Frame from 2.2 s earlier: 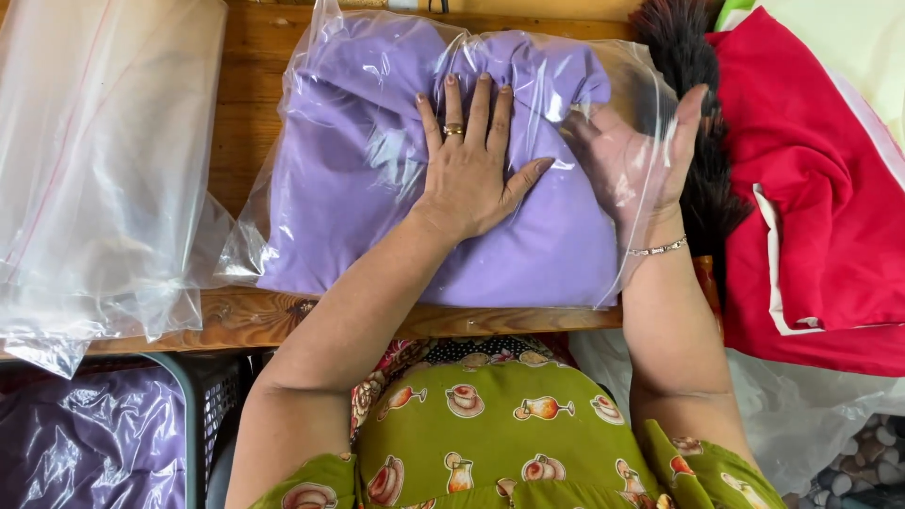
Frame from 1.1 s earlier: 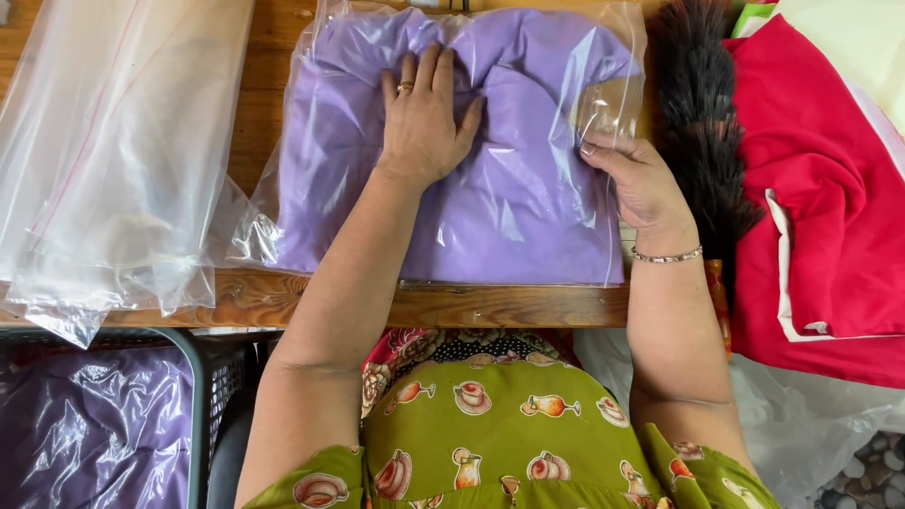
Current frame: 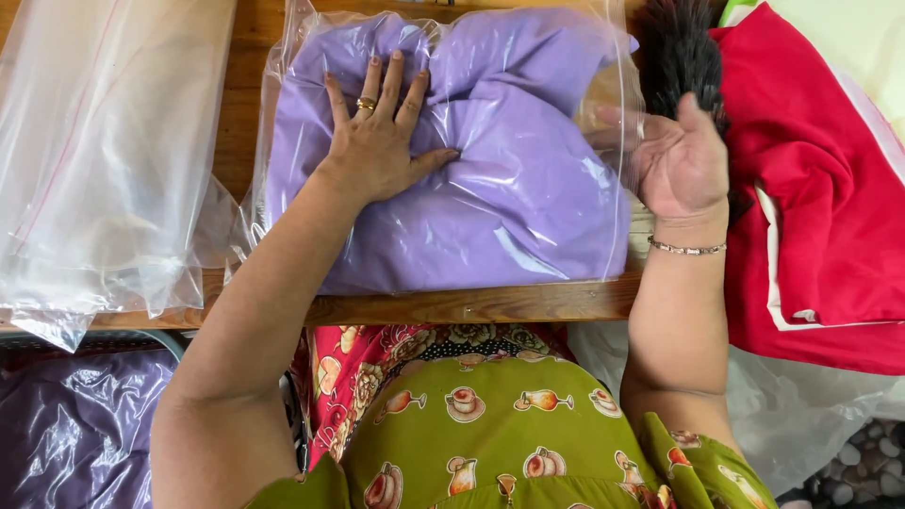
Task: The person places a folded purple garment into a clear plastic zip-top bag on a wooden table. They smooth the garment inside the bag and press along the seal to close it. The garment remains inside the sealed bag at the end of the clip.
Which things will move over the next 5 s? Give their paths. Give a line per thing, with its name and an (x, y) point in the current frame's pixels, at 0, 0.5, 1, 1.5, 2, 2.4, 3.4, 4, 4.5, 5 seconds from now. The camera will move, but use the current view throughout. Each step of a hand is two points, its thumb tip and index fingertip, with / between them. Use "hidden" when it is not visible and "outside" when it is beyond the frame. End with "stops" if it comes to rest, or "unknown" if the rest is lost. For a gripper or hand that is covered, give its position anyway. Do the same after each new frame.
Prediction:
clear plastic zip-top bag: (444, 150) (439, 150) (441, 152) (441, 155) (442, 156) (444, 155) (441, 161) (442, 155) (440, 159) (429, 168)
folded purple garment: (444, 151) (435, 153) (438, 155) (441, 158) (441, 157) (442, 158) (434, 166) (434, 158) (433, 160) (429, 170)
left hand: (456, 150)/(424, 70) (546, 133)/(528, 44) (551, 169)/(536, 76) (551, 188)/(557, 103) (560, 191)/(555, 95) (560, 200)/(563, 103) (569, 224)/(583, 121) (569, 196)/(531, 81) (489, 112)/(457, 73) (490, 139)/(454, 84)
right hand: (688, 96)/(600, 115) (560, 148)/(550, 122) (547, 106)/(546, 76) (590, 76)/(572, 87) (545, 105)/(561, 48) (558, 94)/(551, 61) (566, 55)/(532, 73) (648, 15)/(563, 23) (591, 67)/(589, 64) (534, 152)/(522, 142)

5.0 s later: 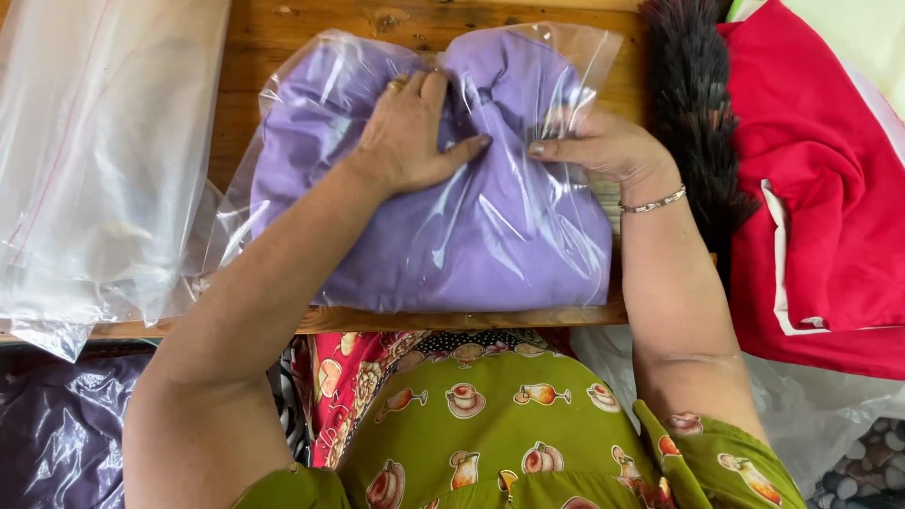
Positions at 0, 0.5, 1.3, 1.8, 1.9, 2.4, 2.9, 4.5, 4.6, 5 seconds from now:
clear plastic zip-top bag: (428, 173) (419, 156) (425, 147) (430, 148) (425, 151) (426, 160) (423, 158) (433, 155) (447, 150) (450, 155)
folded purple garment: (428, 174) (419, 157) (422, 148) (424, 152) (420, 154) (416, 164) (416, 161) (431, 155) (447, 150) (450, 155)
left hand: (490, 143)/(452, 86) (457, 110)/(414, 54) (511, 73)/outside (551, 84)/(525, 13) (562, 74)/(532, 17) (574, 82)/(589, 32) (457, 91)/(445, 35) (445, 79)/(439, 15) unknown
right hand: (535, 156)/(523, 144) (519, 140)/(511, 139) (634, 63)/(576, 71) (548, 89)/(558, 90) (554, 91)/(546, 70) (548, 97)/(533, 101) (525, 90)/(523, 91) (478, 186)/(497, 107) (491, 177)/(521, 95) (457, 258)/(467, 195)

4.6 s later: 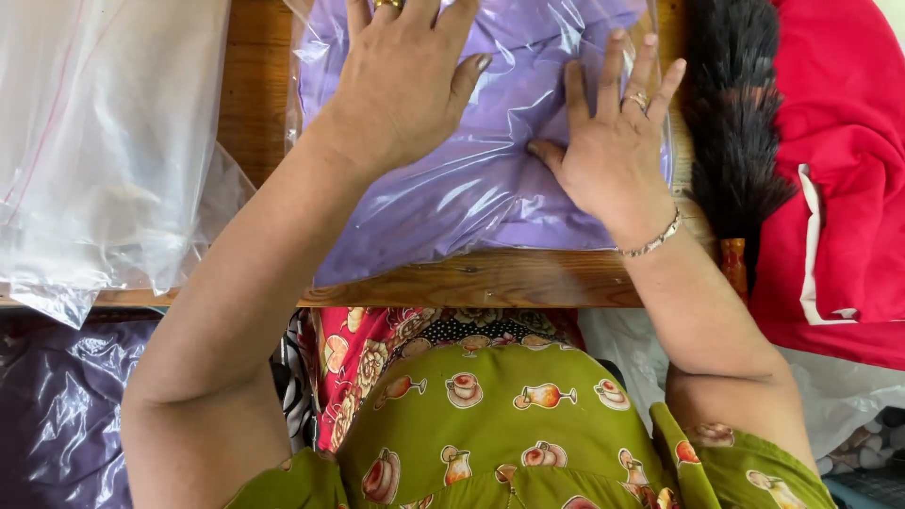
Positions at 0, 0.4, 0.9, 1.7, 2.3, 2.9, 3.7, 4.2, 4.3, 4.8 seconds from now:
clear plastic zip-top bag: (474, 119) (475, 124) (481, 116) (484, 129) (481, 130) (481, 115) (478, 114) (476, 138) (477, 141) (479, 131)
folded purple garment: (474, 119) (475, 124) (481, 116) (484, 129) (484, 132) (484, 115) (481, 114) (477, 141) (478, 144) (482, 133)
right hand: (519, 150)/(557, 61) (478, 234)/(491, 168) (494, 239)/(511, 177) (506, 129)/(508, 81) (484, 91)/(482, 91) (513, 68)/(511, 34) (473, 78)/(466, 47) (492, 57)/(490, 54) (490, 48)/(485, 37) (568, 56)/outside

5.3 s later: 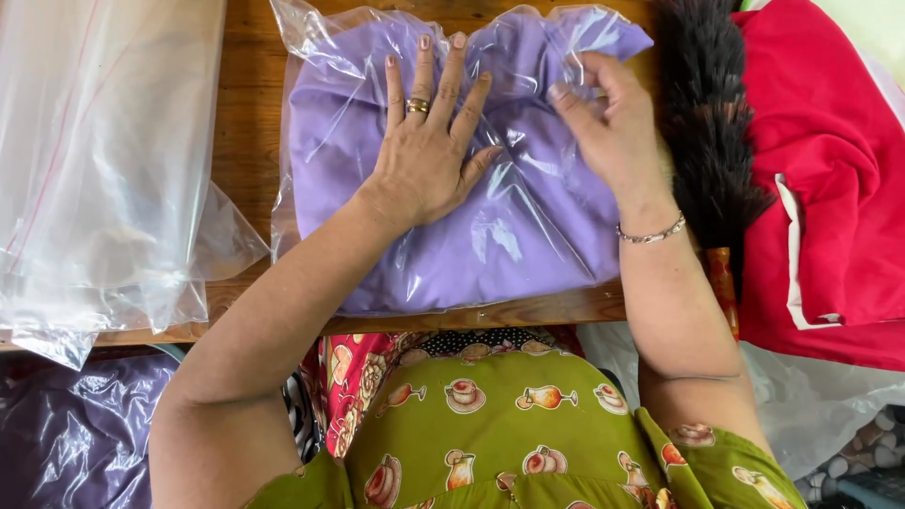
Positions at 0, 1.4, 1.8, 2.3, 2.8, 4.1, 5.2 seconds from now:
clear plastic zip-top bag: (455, 161) (461, 170) (454, 174) (449, 174) (440, 173) (432, 171) (430, 176)
folded purple garment: (455, 163) (457, 174) (449, 177) (442, 176) (435, 175) (425, 172) (425, 177)
left hand: (500, 151)/(487, 76) (570, 87)/(548, 25) (595, 117)/(586, 45) (580, 142)/(573, 67) (576, 135)/(567, 79) (595, 165)/(572, 75) (593, 166)/(573, 75)
right hand: (553, 95)/(563, 66) (685, 36)/(661, 85) (650, 33)/(566, 37) (591, 87)/(594, 99) (604, 102)/(594, 134) (584, 267)/(588, 251) (618, 287)/(633, 285)

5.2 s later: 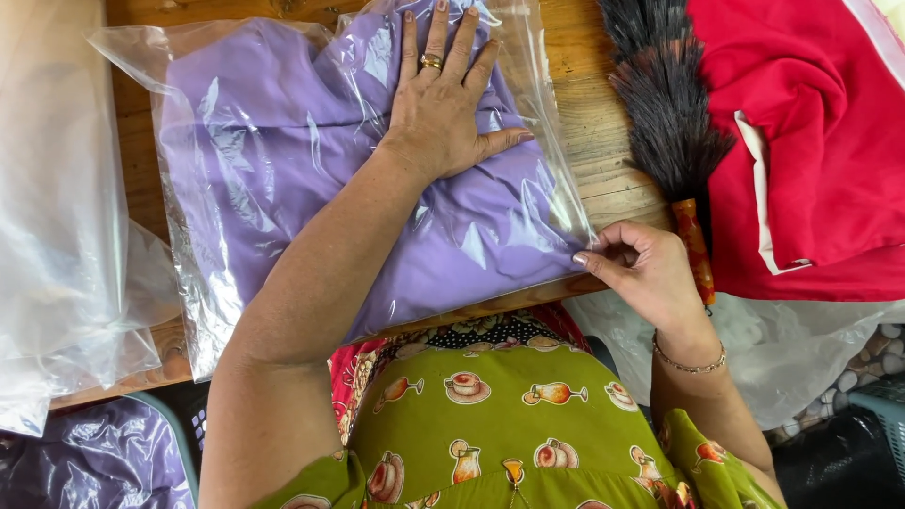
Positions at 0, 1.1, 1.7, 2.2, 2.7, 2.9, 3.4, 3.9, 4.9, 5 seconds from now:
clear plastic zip-top bag: (362, 175) (365, 173) (352, 162) (349, 226) (359, 225) (352, 223) (350, 227) (346, 238) (352, 202) (351, 201)
folded purple garment: (356, 177) (359, 174) (352, 165) (349, 230) (356, 229) (348, 228) (342, 231) (339, 242) (340, 205) (339, 205)
left hand: (532, 135)/(497, 37) (531, 139)/(493, 40) (526, 39)/(489, 24) (497, 155)/(451, 80) (519, 133)/(487, 58) (515, 143)/(483, 65) (521, 134)/(482, 61) (474, 88)/(467, 54) (420, 118)/(376, 43) (423, 122)/(379, 42)
right hand: (579, 259)/(593, 254) (585, 234)/(594, 220) (563, 235)/(572, 204) (568, 275)/(573, 244) (580, 259)/(575, 243) (581, 259)/(571, 246) (520, 276)/(542, 212) (450, 286)/(466, 205) (445, 275)/(466, 191) (445, 277)/(466, 193)

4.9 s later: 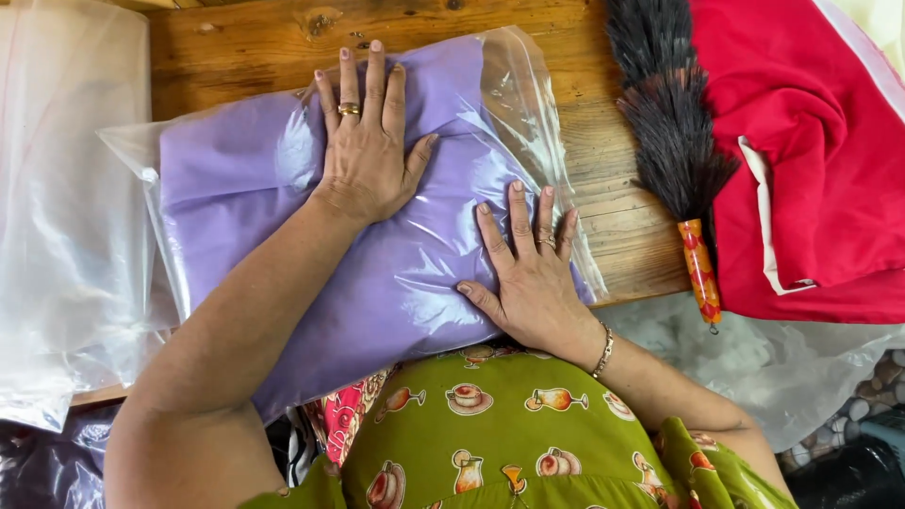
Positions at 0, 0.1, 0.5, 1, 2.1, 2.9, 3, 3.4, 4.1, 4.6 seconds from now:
left hand: (438, 138)/(399, 67) (440, 141)/(401, 66) (440, 143)/(403, 68) (443, 143)/(400, 69) (442, 145)/(400, 69) (450, 161)/(399, 74) stops
right hand: (458, 287)/(480, 206) (458, 290)/(479, 209) (456, 290)/(477, 208) (441, 303)/(460, 206) (424, 275)/(439, 186) (443, 278)/(454, 191) (441, 277)/(453, 191) (400, 322)/(400, 227) (402, 346)/(391, 242) (430, 271)/(449, 175)

